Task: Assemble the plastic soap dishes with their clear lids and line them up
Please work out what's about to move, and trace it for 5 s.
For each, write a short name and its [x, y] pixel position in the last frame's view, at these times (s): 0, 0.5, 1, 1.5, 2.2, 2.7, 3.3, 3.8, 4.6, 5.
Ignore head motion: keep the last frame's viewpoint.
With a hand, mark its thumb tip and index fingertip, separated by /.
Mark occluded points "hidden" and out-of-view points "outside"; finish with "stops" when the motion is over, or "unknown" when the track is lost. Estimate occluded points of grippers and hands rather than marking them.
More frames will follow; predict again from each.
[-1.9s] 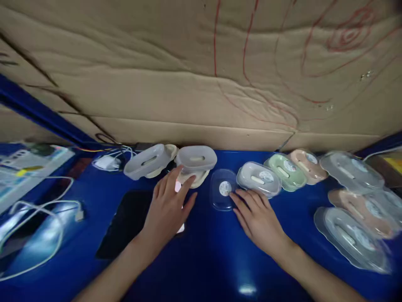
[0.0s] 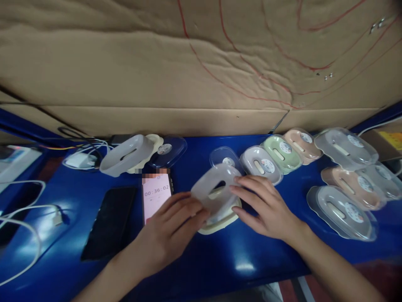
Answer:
gray slotted soap dish insert: [217, 189] [215, 208] [215, 211] [213, 225] [213, 203] [214, 198] [224, 150] stops
clear lid with sticker: [225, 161] [225, 161] [225, 161] [223, 179] [212, 201] [213, 196] [223, 147] stops
cream soap dish base: [151, 150] [151, 150] [151, 150] [151, 150] [151, 150] [151, 150] [151, 150] [151, 150] [144, 153] [218, 203]
gray slotted soap dish insert: [126, 154] [126, 154] [126, 154] [126, 154] [126, 154] [126, 154] [128, 147] [159, 161] [222, 183] [244, 177]
left hand: [197, 217]/[209, 214] [208, 235]/[211, 231] [205, 234]/[207, 231] [211, 252]/[208, 250] [209, 219]/[213, 196] [213, 221]/[209, 187] [155, 169]/[137, 147] [161, 181]/[173, 169] [146, 167]/[146, 166] [199, 222]/[208, 219]
right hand: [236, 208]/[227, 191] [217, 238]/[216, 225] [233, 199]/[221, 183] [227, 197]/[223, 179] [225, 225]/[210, 215] [223, 218]/[209, 206] [228, 203]/[214, 190] [223, 199]/[220, 174] [229, 201]/[227, 190] [260, 193]/[255, 190]

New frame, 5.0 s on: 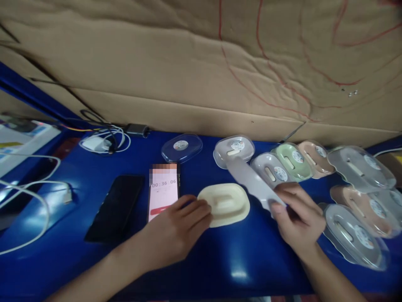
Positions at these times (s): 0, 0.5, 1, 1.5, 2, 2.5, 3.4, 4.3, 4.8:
cream soap dish base: [224, 205] [218, 216] hidden hidden hidden hidden hidden hidden hidden
gray slotted soap dish insert: [254, 183] [224, 194] [219, 197] [218, 199] [217, 195] [217, 198] [216, 197] [216, 195] [210, 183]
clear lid with sticker: [182, 148] [182, 148] [182, 148] [182, 150] [216, 192] [217, 195] [216, 195] [216, 193] [210, 180]
left hand: [203, 221]/[212, 220] [209, 230]/[219, 235] [210, 219]/[218, 214] [181, 162]/[175, 142] [206, 216]/[209, 189] [207, 217]/[216, 188] [210, 220]/[217, 188] [209, 217]/[216, 187] [197, 194]/[209, 178]
right hand: [269, 201]/[265, 198] [241, 214]/[234, 205] [238, 214]/[224, 206] [232, 218]/[222, 207] [234, 217]/[232, 187] [234, 213]/[222, 193] [232, 211]/[220, 193] [233, 212]/[222, 194] [226, 210]/[219, 189]

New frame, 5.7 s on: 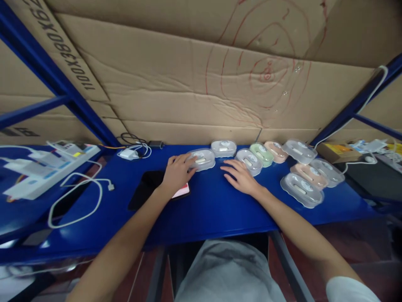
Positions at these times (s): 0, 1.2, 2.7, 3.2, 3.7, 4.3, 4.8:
gray slotted soap dish insert: [224, 149] [224, 149] [224, 149] [224, 149] [224, 149] [220, 145] [220, 136]
clear lid with sticker: [224, 147] [224, 147] [224, 147] [224, 147] [220, 141] [232, 131] [232, 131]
gray slotted soap dish insert: [201, 160] [196, 154] [207, 150] [199, 145] [184, 143] stops
clear lid with sticker: [201, 158] [203, 163] [189, 146] stops
gray slotted soap dish insert: [249, 162] [245, 160] [238, 164] [232, 156] [239, 169] stops
cream soap dish base: hidden hidden hidden [221, 175] [225, 187] [225, 185] [220, 178]
left hand: [195, 167]/[197, 157] [195, 170]/[199, 161] [206, 166]/[211, 162] [199, 160]/[203, 155] [226, 204]/[230, 189] [224, 199]/[230, 187] [220, 189]/[227, 179]
right hand: [226, 174]/[220, 168] [245, 159]/[243, 157] [237, 171]/[232, 160] [238, 161]/[234, 155] [229, 143]/[219, 140] [226, 149]/[221, 152] [225, 141]/[220, 142]

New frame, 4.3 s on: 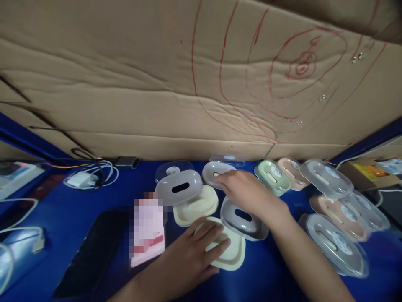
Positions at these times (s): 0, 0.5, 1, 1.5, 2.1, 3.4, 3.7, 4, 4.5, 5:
gray slotted soap dish insert: [218, 174] [218, 166] [230, 186] stops
cream soap dish base: [223, 243] [216, 228] [216, 216] [216, 216] [214, 219] stops
green slotted soap dish insert: [273, 178] [273, 178] [273, 178] [265, 173] [191, 200] [218, 160] stops
clear lid with sticker: [274, 174] [274, 174] [274, 174] [266, 170] [193, 173] hidden hidden hidden hidden hidden
cream soap dish base: hidden hidden hidden hidden [195, 199] [192, 169] stops
large gray slotted soap dish insert: [335, 246] [335, 246] [335, 246] [335, 246] [335, 246] [335, 246] [335, 246] [325, 251] [246, 289] [211, 229]
large clear lid with sticker: [337, 242] [337, 242] [337, 242] [337, 242] [337, 242] [337, 242] [337, 242] [328, 247] [249, 276] [225, 166]
large cream soap dish base: hidden hidden hidden hidden hidden hidden hidden hidden outside [218, 265]
left hand: [221, 269]/[230, 245] [215, 248]/[226, 231] [208, 236]/[220, 229] [211, 238]/[221, 232] [192, 203]/[183, 179] [185, 204]/[193, 185] [197, 223]/[213, 212] [220, 260]/[237, 257] outside/[226, 222] [204, 247]/[189, 197]
right hand: [226, 181]/[218, 183] [225, 171]/[218, 169] [261, 159]/[262, 148] [259, 175]/[261, 155] [190, 195]/[175, 169] [235, 163]/[225, 150] [317, 226]/[310, 196] [322, 264]/[325, 235] outside/[257, 271] [229, 170]/[226, 160]

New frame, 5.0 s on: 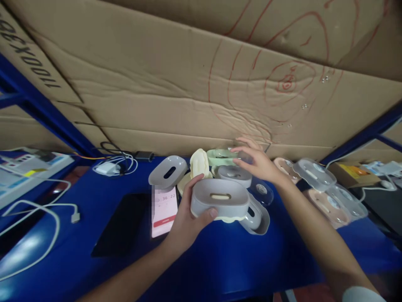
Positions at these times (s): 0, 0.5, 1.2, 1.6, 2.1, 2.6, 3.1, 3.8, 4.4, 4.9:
large gray slotted soap dish insert: [220, 198] [206, 160] [228, 156] stops
large clear lid with sticker: [229, 156] hidden hidden hidden hidden hidden hidden hidden hidden [263, 168]
large cream soap dish base: [226, 218] [198, 179] [181, 163] stops
large gray slotted soap dish insert: [315, 174] [315, 174] [315, 174] [308, 170] [264, 180] [140, 156] [178, 171] [199, 152] [191, 155] [191, 155]
large clear lid with sticker: [317, 172] [317, 172] [317, 172] [310, 168] [266, 176] [209, 149] hidden hidden hidden hidden
large cream soap dish base: hidden hidden hidden hidden hidden [141, 167] [182, 167] [178, 187] [151, 173] [148, 182]
large clear lid with sticker: [330, 205] [330, 205] [330, 205] [330, 205] [330, 205] [330, 205] [330, 205] [330, 205] [330, 205] [318, 205]
left hand: [215, 205]/[202, 176] [197, 189]/[173, 154] [177, 170]/[171, 156] [175, 169]/[171, 153] [232, 229]/[217, 169] [146, 156]/[117, 150] [179, 176]/[155, 154] [174, 175]/[181, 173] [135, 161]/[144, 161] [150, 164]/[152, 163]
right hand: [233, 157]/[231, 151] [216, 165]/[207, 161] [243, 150]/[234, 143] [304, 167]/[313, 156] [272, 191]/[271, 160] [208, 157]/[207, 137] [191, 179]/[179, 160] [205, 157]/[194, 151] [190, 201]/[182, 193] [272, 162]/[264, 154]

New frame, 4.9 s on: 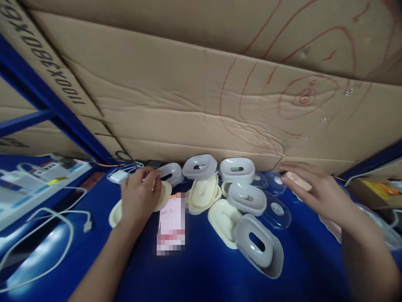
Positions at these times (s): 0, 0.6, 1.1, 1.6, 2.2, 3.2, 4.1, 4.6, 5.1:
gray slotted soap dish insert: [258, 244] [258, 244] [258, 244] [258, 244] [258, 244] [258, 244] [258, 244] [258, 244] [268, 261]
large cream soap dish base: [117, 215] [117, 215] [117, 215] [140, 202] [230, 199] [216, 227] stops
large cream soap dish base: [157, 195] [151, 190] [168, 170] [162, 171] stops
large pink slotted soap dish insert: [331, 228] [318, 234] [315, 239] [316, 239] [321, 240] [219, 267] [244, 197] [250, 170] [250, 170]
large clear lid with sticker: [333, 227] [320, 231] [318, 236] [317, 236] [321, 236] [218, 254] [240, 220] [249, 206] [249, 206]
large cream soap dish base: hidden hidden hidden hidden hidden hidden [221, 263] [230, 270] [237, 162]
left hand: [160, 178]/[162, 176] [152, 197]/[152, 192] [174, 180]/[176, 175] [147, 217]/[142, 214] [231, 221]/[236, 213] [214, 291]/[208, 237] [235, 284]/[209, 235] [248, 298]/[206, 231] [275, 293]/[280, 290]
right hand: [287, 183]/[277, 172] [320, 253]/[321, 232] [314, 254]/[318, 234] [320, 255]/[325, 236] [322, 254]/[333, 238] [235, 297]/[237, 247] [251, 211]/[242, 203] outside/[239, 280] [241, 170]/[234, 167]

